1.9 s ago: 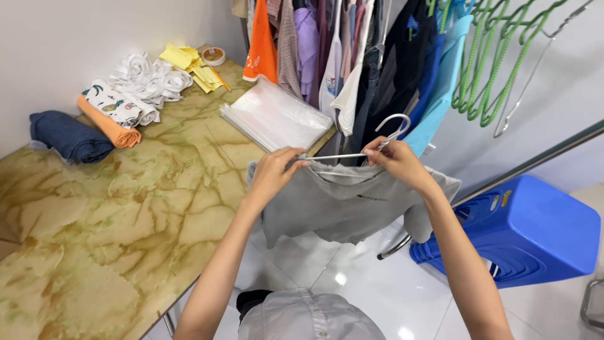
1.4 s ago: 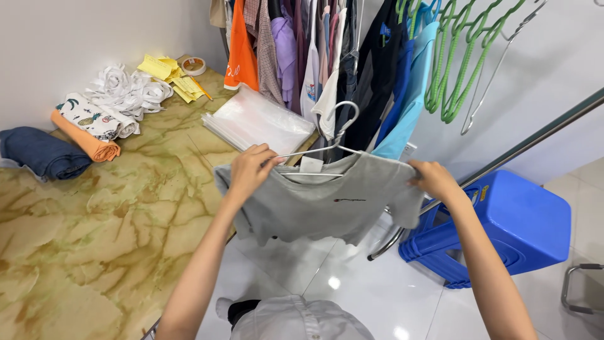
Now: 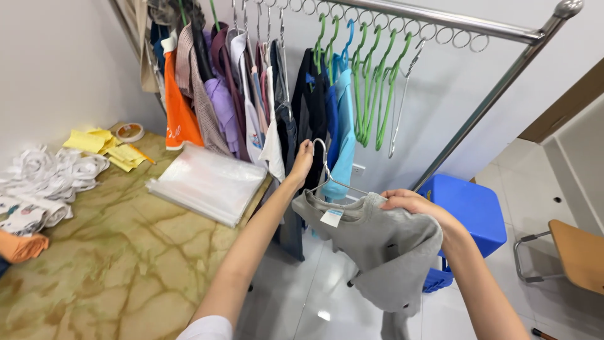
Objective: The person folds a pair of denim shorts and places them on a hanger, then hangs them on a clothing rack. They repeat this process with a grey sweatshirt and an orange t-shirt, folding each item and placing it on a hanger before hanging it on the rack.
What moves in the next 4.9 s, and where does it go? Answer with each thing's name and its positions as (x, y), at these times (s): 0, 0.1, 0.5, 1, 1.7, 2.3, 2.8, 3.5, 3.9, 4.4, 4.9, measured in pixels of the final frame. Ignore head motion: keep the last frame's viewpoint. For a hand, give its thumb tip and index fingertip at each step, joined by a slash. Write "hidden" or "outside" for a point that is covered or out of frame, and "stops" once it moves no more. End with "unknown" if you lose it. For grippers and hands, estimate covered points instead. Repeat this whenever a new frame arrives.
grey t-shirt: (377, 246) (379, 244) (336, 215) (302, 165) (297, 153) (303, 155) (297, 178) stops
white wire hanger: (329, 183) (329, 176) (320, 143) (300, 60) (290, 52) (287, 53) hidden hidden hidden hidden hidden
blue denim shorts: (3, 267) (3, 267) (3, 267) (3, 267) (3, 267) (3, 267) (3, 267) (3, 267) outside outside outside
left hand: (310, 142)/(308, 141) (318, 137)/(317, 139) (304, 129)/(296, 120) (290, 129)/(284, 123) (286, 130)/(282, 121) (269, 157)/(273, 157) (164, 211)/(174, 208) outside outside outside (100, 319)/(98, 316)
right hand: (381, 206)/(374, 203) (382, 204)/(374, 201) (352, 168)/(352, 168) (309, 111)/(311, 109) (288, 110)/(296, 102) (299, 148)/(299, 120) (200, 213)/(197, 195) (115, 269)/(125, 243) (100, 261)/(112, 237) (113, 248)/(118, 237) (41, 319)/(71, 302)

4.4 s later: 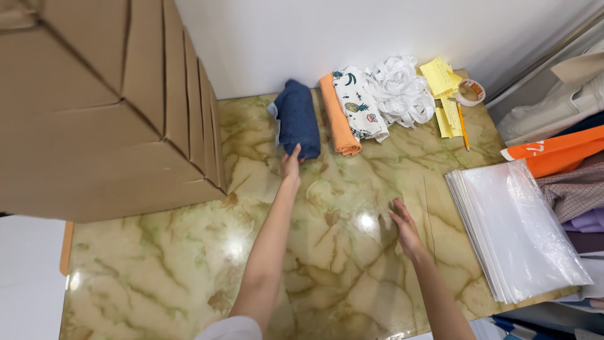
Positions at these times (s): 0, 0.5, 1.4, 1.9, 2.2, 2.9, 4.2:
blue denim shorts: (297, 120) (341, 221) (393, 271) (393, 279) (395, 276) (362, 261) outside
left hand: (301, 143)/(299, 148) (352, 266)/(349, 257) (391, 329)/(387, 319) (340, 311)/(314, 307) (370, 313)/(357, 280) (294, 276)/(277, 256) outside
right hand: (389, 212)/(393, 200) (343, 244)/(348, 233) (407, 299)/(424, 282) (445, 303)/(436, 303) (436, 305)/(443, 301) (435, 279)/(448, 272) outside

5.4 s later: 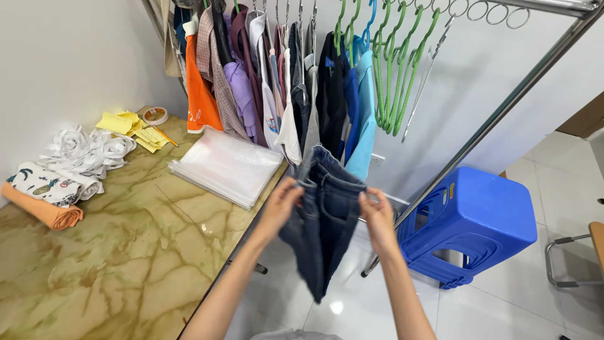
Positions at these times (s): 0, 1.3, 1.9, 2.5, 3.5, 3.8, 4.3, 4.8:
blue denim shorts: (323, 217) (311, 203) (304, 204) (296, 195) (273, 231) (258, 239) (229, 258) (248, 263)
green plastic hanger: (382, 66) (382, 66) (377, 74) (376, 64) (385, 71) (248, 121) (182, 220) (200, 216)
left hand: (300, 188)/(302, 190) (251, 176)/(253, 175) (245, 173)/(247, 174) (237, 170)/(238, 172) (185, 190)/(180, 183) (142, 209)/(122, 204) (117, 223)/(109, 230) (146, 203)/(143, 207)
right hand: (363, 196)/(364, 191) (386, 130)/(391, 122) (371, 118)/(375, 119) (363, 109)/(356, 116) (360, 172)/(351, 174) (332, 169)/(323, 180) (293, 204)/(289, 218) (304, 241)/(302, 233)

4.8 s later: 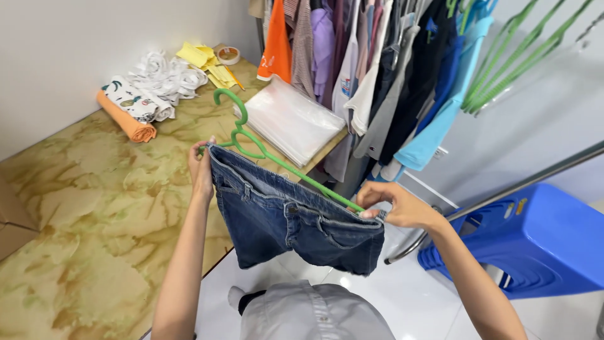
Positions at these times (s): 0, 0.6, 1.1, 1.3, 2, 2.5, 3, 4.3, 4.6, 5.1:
blue denim shorts: (294, 219) (306, 205) (314, 202) (315, 201) (299, 216) (304, 220) (297, 213) (303, 217) (308, 214) (309, 202)
green plastic hanger: (262, 162) (318, 151) (306, 148) (301, 142) (259, 157) (274, 162) (291, 159) (260, 165) (255, 159) (269, 152)
left hand: (212, 138)/(207, 142) (222, 129)/(227, 132) (234, 137)/(235, 154) (228, 143)/(222, 159) (218, 139)/(209, 148) (226, 137)/(218, 146) (224, 139)/(220, 147) (224, 143)/(233, 159) (223, 150)/(233, 164) (227, 148)/(234, 161)
right hand: (360, 214)/(359, 207) (387, 199)/(392, 194) (392, 172)/(394, 167) (401, 156)/(400, 144) (368, 190)/(357, 181) (382, 212)/(363, 199) (371, 201)/(361, 198) (371, 197)/(356, 194) (367, 176)/(357, 165) (384, 169)/(377, 168)

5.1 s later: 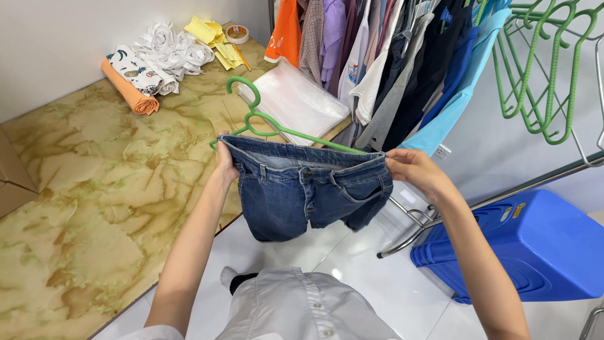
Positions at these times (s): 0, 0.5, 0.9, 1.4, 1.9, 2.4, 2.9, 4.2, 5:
blue denim shorts: (307, 189) (311, 191) (320, 188) (318, 185) (315, 190) (315, 194) (314, 199) (330, 181) (322, 185)
green plastic hanger: (271, 135) (278, 136) (278, 133) (280, 135) (271, 137) (270, 142) (273, 143) (328, 107) (330, 120)
left hand: (229, 128)/(235, 142) (238, 129)/(247, 146) (238, 133)/(257, 150) (236, 141)/(262, 154) (231, 136)/(253, 150) (232, 141)/(255, 156) (233, 136)/(252, 154) (238, 110)/(235, 110) (227, 122)/(232, 135)
right hand: (385, 161)/(378, 160) (384, 161)/(384, 155) (393, 139)/(395, 133) (388, 142)/(389, 134) (390, 142)/(383, 147) (383, 148)/(378, 160) (384, 155)/(383, 172) (427, 141)/(409, 146) (422, 160)/(415, 161)

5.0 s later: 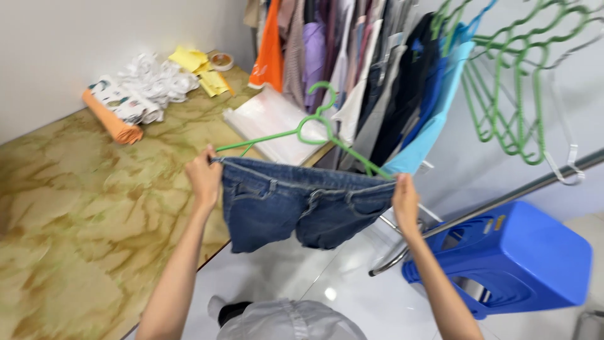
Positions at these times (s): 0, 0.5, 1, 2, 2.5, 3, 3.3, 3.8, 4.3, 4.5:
blue denim shorts: (307, 205) (311, 211) (321, 205) (317, 214) (304, 209) (295, 212) (293, 212) (297, 199) (298, 196) (301, 202)
green plastic hanger: (311, 142) (317, 139) (330, 143) (313, 146) (297, 140) (281, 139) (279, 141) (283, 127) (289, 130) (294, 132)
left hand: (209, 147)/(215, 159) (236, 139)/(222, 133) (244, 138)/(240, 147) (242, 147)/(229, 141) (219, 147)/(212, 152) (213, 147)/(211, 152) (214, 142)/(212, 150) (206, 151)/(204, 154) (211, 148)/(208, 152) (213, 147)/(211, 150)
right hand: (402, 177)/(396, 178) (385, 175)/(385, 184) (399, 174)/(401, 187) (391, 171)/(387, 180) (384, 165)/(364, 181) (378, 192)/(372, 189) (378, 198)/(369, 195) (373, 165)/(386, 169) (379, 165)/(387, 169) (379, 166)/(392, 166)

